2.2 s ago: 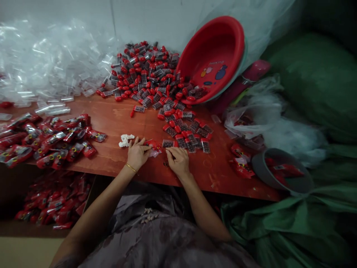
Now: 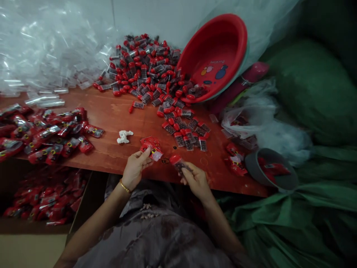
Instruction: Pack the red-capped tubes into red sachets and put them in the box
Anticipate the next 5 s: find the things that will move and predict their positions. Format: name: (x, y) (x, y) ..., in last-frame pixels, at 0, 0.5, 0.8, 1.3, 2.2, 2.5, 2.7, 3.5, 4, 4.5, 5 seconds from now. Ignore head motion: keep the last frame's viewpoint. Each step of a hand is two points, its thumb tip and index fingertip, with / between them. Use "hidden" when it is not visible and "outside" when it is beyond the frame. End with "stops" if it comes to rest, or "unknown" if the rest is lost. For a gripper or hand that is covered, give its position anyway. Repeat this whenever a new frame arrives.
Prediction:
red-capped tube: (178, 165) (168, 171) (168, 174) (167, 170) (159, 159) (154, 157) (152, 156) hidden hidden hidden hidden
red printed sachet: hidden hidden hidden hidden hidden hidden hidden (152, 145) (153, 146) (153, 146) (162, 152)
red-capped tube: (180, 139) (180, 139) (180, 139) (180, 139) (180, 139) (180, 139) (180, 139) (176, 145) (178, 145) (177, 145) (176, 162)
left hand: (152, 148)/(151, 153) (156, 151)/(155, 155) (156, 151)/(156, 155) (163, 159)/(160, 154) (162, 156)/(163, 164) (157, 150)/(159, 158) (156, 152)/(155, 160) (151, 147)/(153, 143) (156, 147)/(153, 141) (152, 142)/(148, 149) (160, 147)/(157, 152)
right hand: (182, 167)/(176, 166) (173, 175)/(169, 176) (172, 178)/(168, 180) (170, 170)/(165, 172) (162, 159)/(158, 165) (158, 162)/(158, 162) (155, 157)/(157, 162) (176, 151)/(177, 144) (159, 144)/(156, 151) (174, 148)/(177, 141) (173, 164)/(169, 161)

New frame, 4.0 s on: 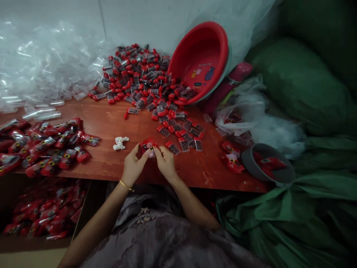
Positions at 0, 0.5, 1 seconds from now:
red printed sachet: (148, 150) (148, 150) (156, 156)
red-capped tube: (172, 147) (172, 147) (170, 165)
left hand: (151, 151)/(148, 145) (146, 147)/(143, 153) (153, 151)/(152, 155)
right hand: (154, 148)/(152, 155) (170, 150)/(173, 143) (168, 167)/(164, 164)

